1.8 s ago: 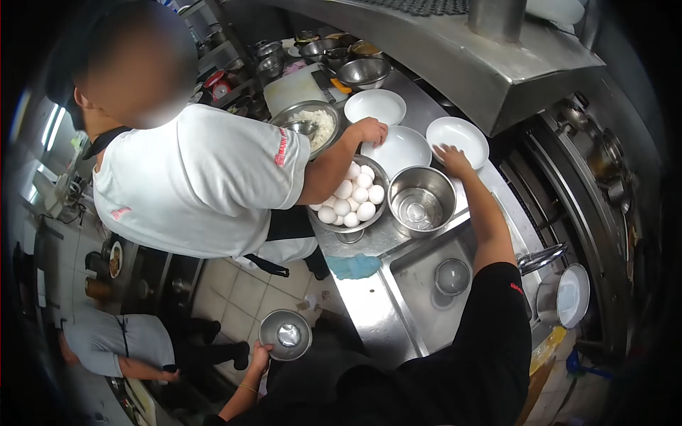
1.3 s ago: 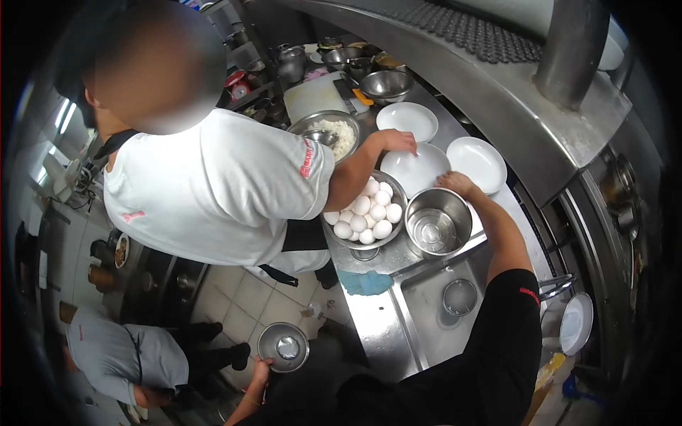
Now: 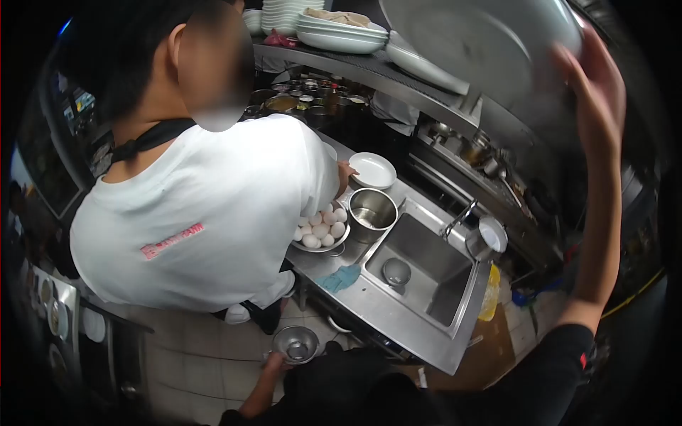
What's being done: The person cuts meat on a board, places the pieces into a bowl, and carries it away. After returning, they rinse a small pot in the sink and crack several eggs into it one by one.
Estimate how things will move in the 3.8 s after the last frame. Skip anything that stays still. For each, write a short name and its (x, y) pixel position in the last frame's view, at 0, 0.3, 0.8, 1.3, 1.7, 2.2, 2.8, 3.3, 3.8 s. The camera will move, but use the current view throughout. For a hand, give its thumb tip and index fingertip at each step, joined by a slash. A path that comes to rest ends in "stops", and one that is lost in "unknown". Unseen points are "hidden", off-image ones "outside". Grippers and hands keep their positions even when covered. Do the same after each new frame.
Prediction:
white oval dish: (480, 43) (424, 2) hidden hidden hidden hidden hidden hidden hidden
small steel bowl: (295, 345) (274, 354) (274, 358) (273, 362) (207, 367) (194, 369) (396, 318) (410, 350) hidden
left hand: (282, 353)/(285, 351) (269, 362)/(271, 355) unknown
right hand: (560, 46)/(560, 22) outside unknown

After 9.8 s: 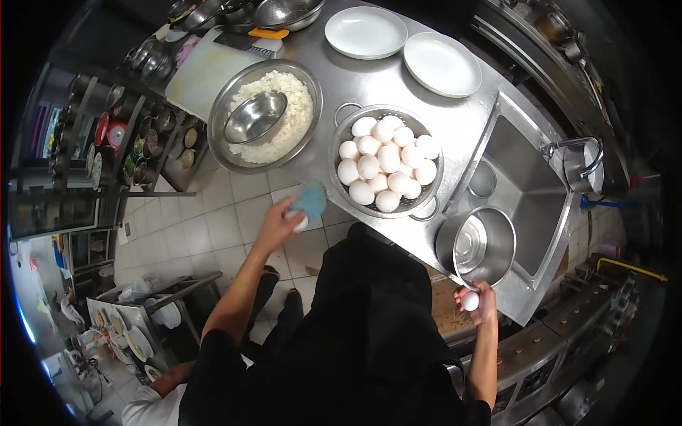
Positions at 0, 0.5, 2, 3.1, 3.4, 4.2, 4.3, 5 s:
small steel pot: (478, 246) (464, 242) (619, 167) (466, 249) stops
blue cloth: (310, 201) (309, 156) stops
white egg: (298, 222) (350, 235) (433, 305) (478, 251) (478, 254) (486, 244) (485, 249) (641, 265)
white egg: (470, 301) (444, 301) hidden (501, 261) (497, 270) (499, 257) (500, 263) (626, 274)
left hand: (305, 210)/(304, 197) (349, 239)/(355, 217) (435, 309)/(438, 293) (478, 262)/(493, 240) (476, 260)/(488, 240) (469, 251)/(491, 229) (473, 252)/(499, 229) (427, 174)/(438, 147)
right hand: (478, 277)/(464, 291) (457, 277)/(438, 291) (610, 213)/(607, 210) (503, 265)/(516, 251) (497, 259)/(491, 246) (493, 249)/(499, 230) (492, 255)/(497, 237) (635, 263)/(643, 265)

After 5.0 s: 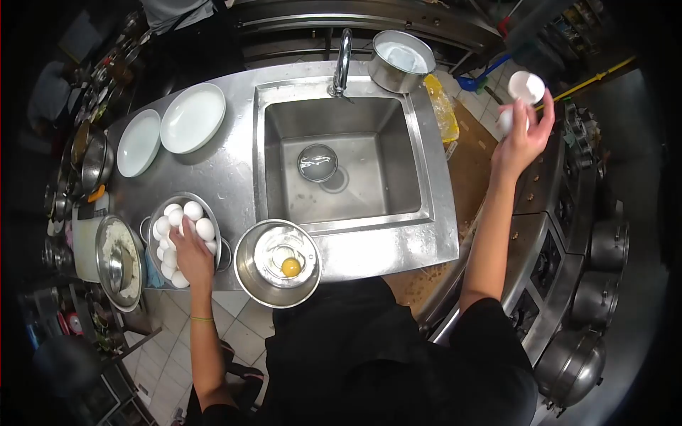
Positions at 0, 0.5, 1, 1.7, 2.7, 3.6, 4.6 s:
white egg: (510, 120) (385, 196) (279, 246) (281, 273) (495, 87) (282, 249) (290, 267)
white egg: hidden (214, 262) (255, 276) (260, 270) (505, 53) hidden hidden
white egg: hidden (218, 290) (246, 296) (256, 288) (248, 278) (258, 272) (265, 265)
left hand: (197, 236)/(184, 213) (200, 268)/(211, 252) (262, 287)/(247, 262) (261, 278)/(250, 254) (252, 287)/(245, 263) (266, 278)/(252, 258) (248, 277)/(222, 239)
right hand: (509, 95)/(530, 86) (390, 197)/(383, 177) (281, 255)/(269, 239) (269, 276)/(257, 254) (497, 65)/(504, 58) (283, 246)/(272, 229) (275, 270)/(265, 255)

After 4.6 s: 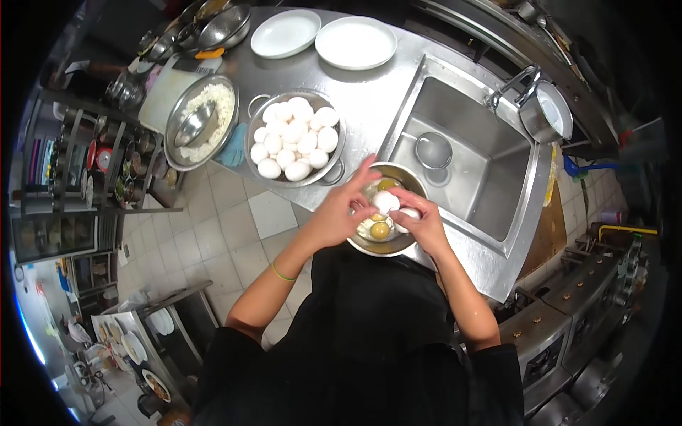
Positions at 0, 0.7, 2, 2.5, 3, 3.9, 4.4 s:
white egg: (407, 218) (578, 200) (408, 220) (414, 221) (587, 216) (402, 217) (398, 219)
white egg: hidden hidden (384, 207) (385, 205) (606, 194) hidden hidden
white egg: hidden hidden (362, 225) (358, 217) (359, 201) (379, 202) (379, 207)
left hand: (369, 203)/(370, 153) (339, 130)/(342, 109) (382, 221)/(385, 191) (374, 215)/(384, 181) (361, 179)/(372, 179) (374, 216)/(378, 186) (373, 214)/(381, 192)
right hand: (393, 213)/(389, 194) (590, 189)/(592, 190) (389, 215)/(393, 196) (406, 213)/(401, 187) (603, 208)/(606, 194) (383, 212)/(381, 187) (384, 216)/(385, 193)

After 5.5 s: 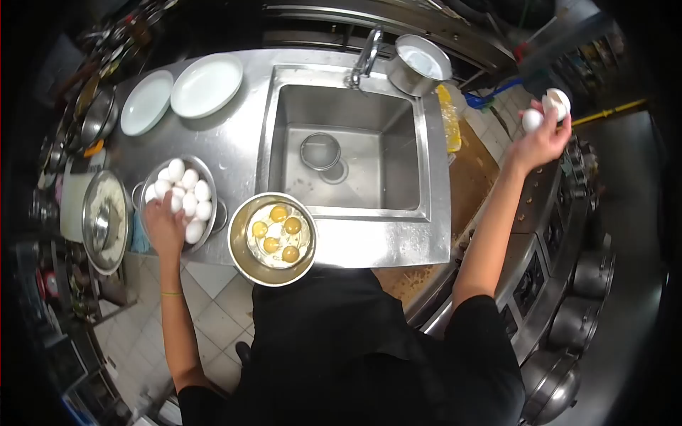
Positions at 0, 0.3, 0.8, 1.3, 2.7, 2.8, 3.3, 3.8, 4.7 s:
white egg: (532, 120) (487, 140) (296, 230) (282, 236) (539, 133) (506, 112) (303, 220) (277, 230) (285, 248)
white egg: hidden (167, 199) (243, 228) (255, 242) (563, 116) (517, 82) hidden hidden hidden
white egg: hidden hidden (236, 263) (251, 278) (204, 248) (207, 246) (252, 236) (251, 243) (261, 244)
left hand: (181, 211)/(169, 188) (168, 205)/(162, 188) (241, 239)/(236, 209) (257, 256)/(248, 226) (207, 251)/(203, 229) (212, 250)/(205, 225) (261, 248)/(250, 219) (257, 250)/(249, 225) (262, 249)/(254, 225)
right hand: (548, 103)/(551, 95) (501, 122)/(491, 120) (284, 241)/(288, 203) (273, 234)/(265, 217) (548, 115)/(558, 112) (513, 103)/(529, 104) (301, 233)/(303, 200) (279, 212)/(270, 209) (278, 243)/(260, 222)

